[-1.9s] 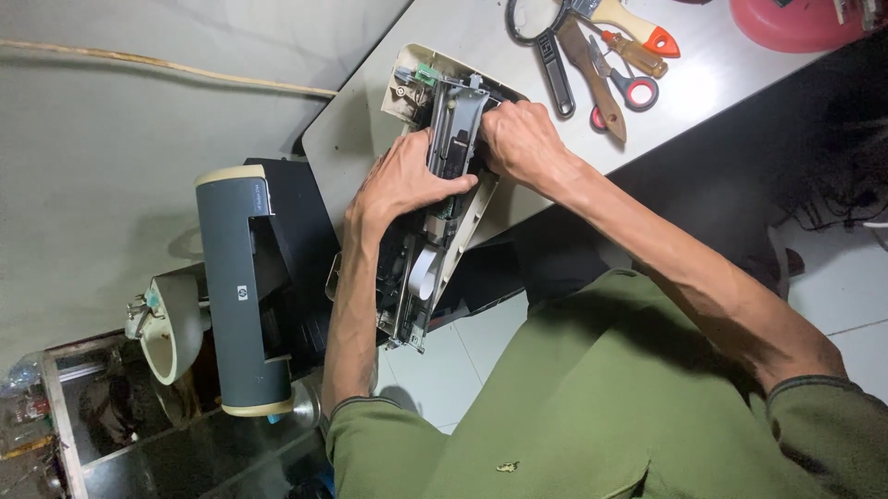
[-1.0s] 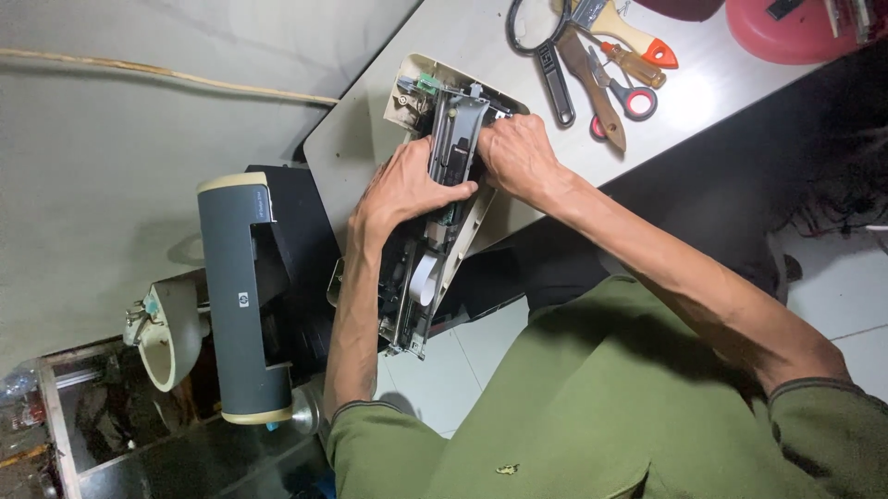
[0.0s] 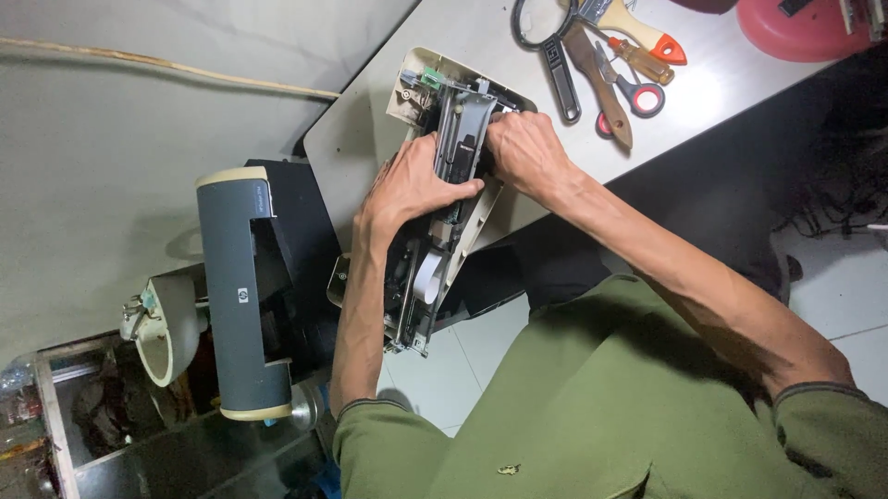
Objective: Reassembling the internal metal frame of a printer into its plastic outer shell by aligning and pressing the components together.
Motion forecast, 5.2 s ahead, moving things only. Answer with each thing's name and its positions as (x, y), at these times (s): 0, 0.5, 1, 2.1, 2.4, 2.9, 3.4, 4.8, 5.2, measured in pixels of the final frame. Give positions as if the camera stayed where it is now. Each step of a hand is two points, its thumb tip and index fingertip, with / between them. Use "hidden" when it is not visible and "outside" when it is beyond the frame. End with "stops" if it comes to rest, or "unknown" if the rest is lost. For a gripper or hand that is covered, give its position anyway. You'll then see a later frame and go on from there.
right hand: (505, 151)/(505, 152) (500, 162)/(501, 154) (499, 160)/(505, 156) (504, 160)/(510, 154) (505, 168)/(510, 154) (505, 169)/(508, 150) (510, 159)/(517, 155) (542, 155)/(527, 159) (533, 155)/(528, 158)

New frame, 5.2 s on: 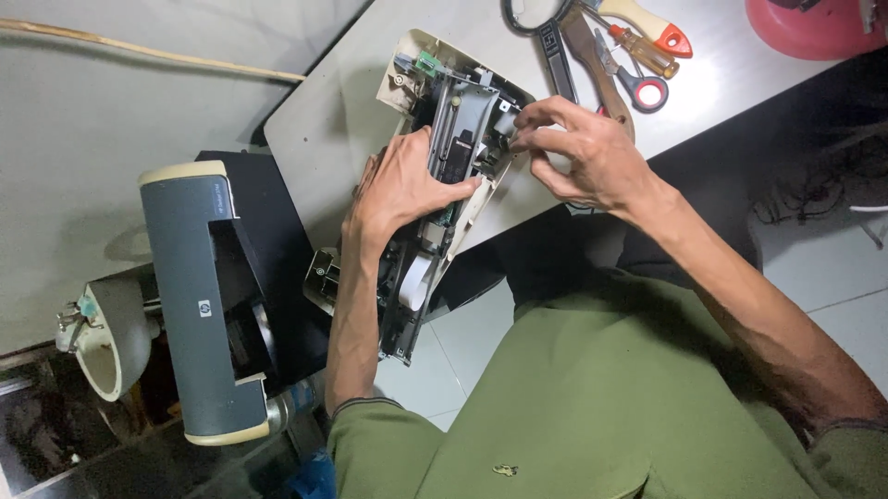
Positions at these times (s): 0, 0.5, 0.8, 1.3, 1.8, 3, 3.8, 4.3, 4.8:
right hand: (532, 153)/(527, 156) (503, 144)/(496, 140) (502, 150)/(509, 149) (521, 153)/(516, 156) (516, 161)/(516, 160) (518, 154)/(524, 168) (513, 152)/(514, 153) (514, 141)/(523, 158) (514, 142)/(522, 167)

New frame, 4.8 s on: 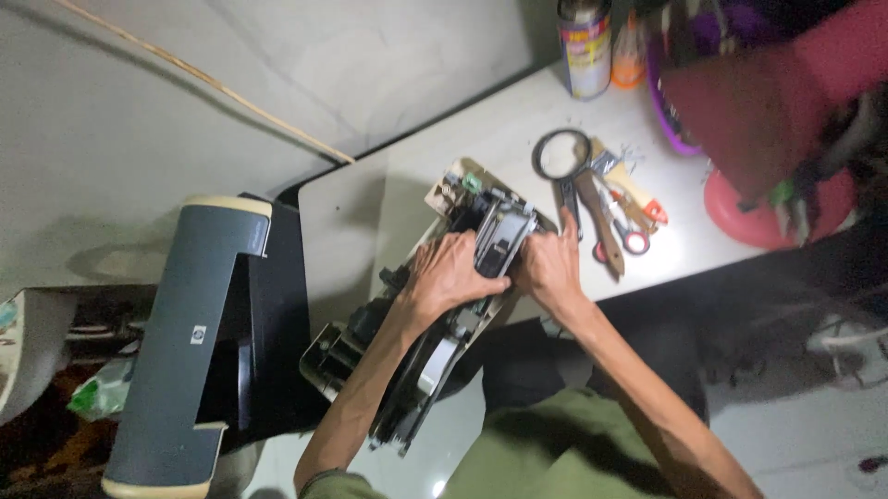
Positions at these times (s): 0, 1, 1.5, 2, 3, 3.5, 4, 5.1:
opened printer with metal frame and beige base: (441, 306) (439, 311) (435, 290) (433, 287) (445, 298) (446, 292) stops
left hand: (508, 281)/(470, 260) (518, 281)/(467, 228) unknown
right hand: (525, 253)/(528, 274) (536, 249)/(535, 269) (532, 233)/(528, 259) (526, 224)/(520, 249) (528, 235)/(527, 264) (535, 238)/(525, 265) stops

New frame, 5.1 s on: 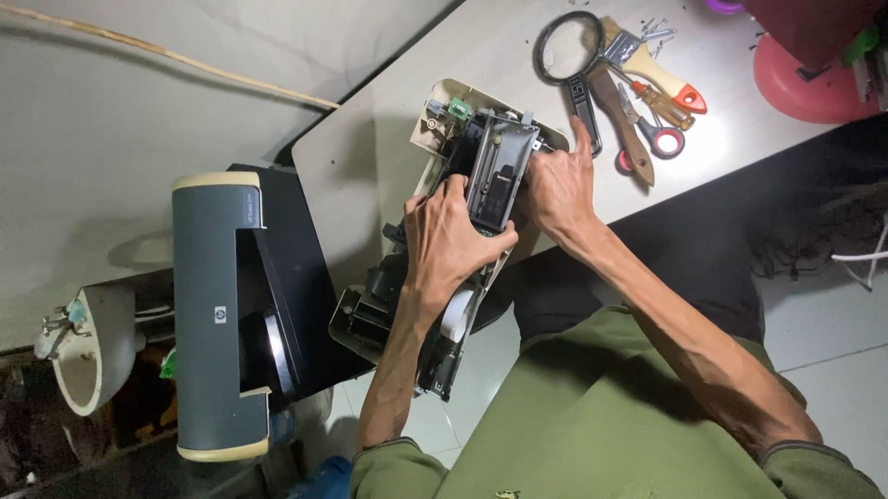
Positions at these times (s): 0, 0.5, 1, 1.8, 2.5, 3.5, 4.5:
right hand: (540, 167)/(536, 190) (533, 169)/(533, 195) (541, 164)/(537, 190) (537, 185)/(538, 192) (547, 179)/(540, 196) (547, 179)/(528, 188) (544, 196)/(527, 182)

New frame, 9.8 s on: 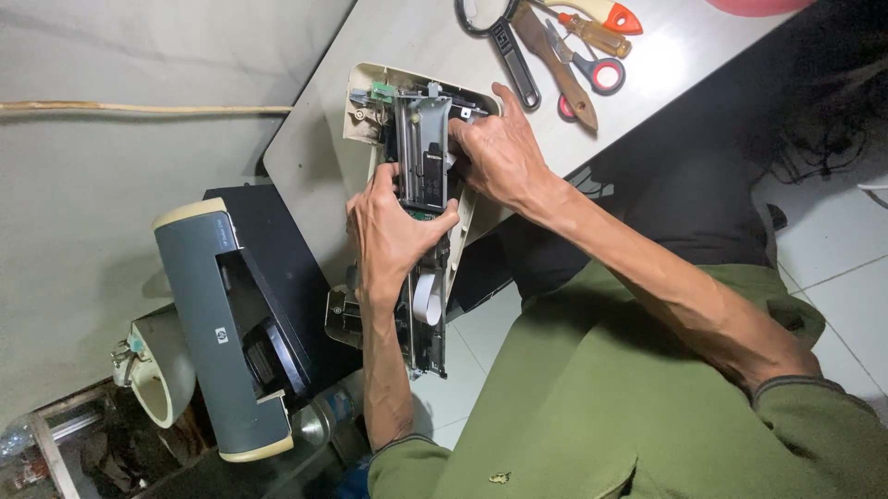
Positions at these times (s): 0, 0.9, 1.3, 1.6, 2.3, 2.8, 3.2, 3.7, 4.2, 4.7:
right hand: (487, 160)/(464, 145) (466, 144)/(470, 162) (470, 148)/(474, 161) (470, 149)/(475, 162) (470, 143)/(475, 160) (481, 157)/(482, 156) (481, 148)/(484, 157) (481, 141)/(484, 154) (480, 141)/(483, 151) (470, 168)/(450, 151)

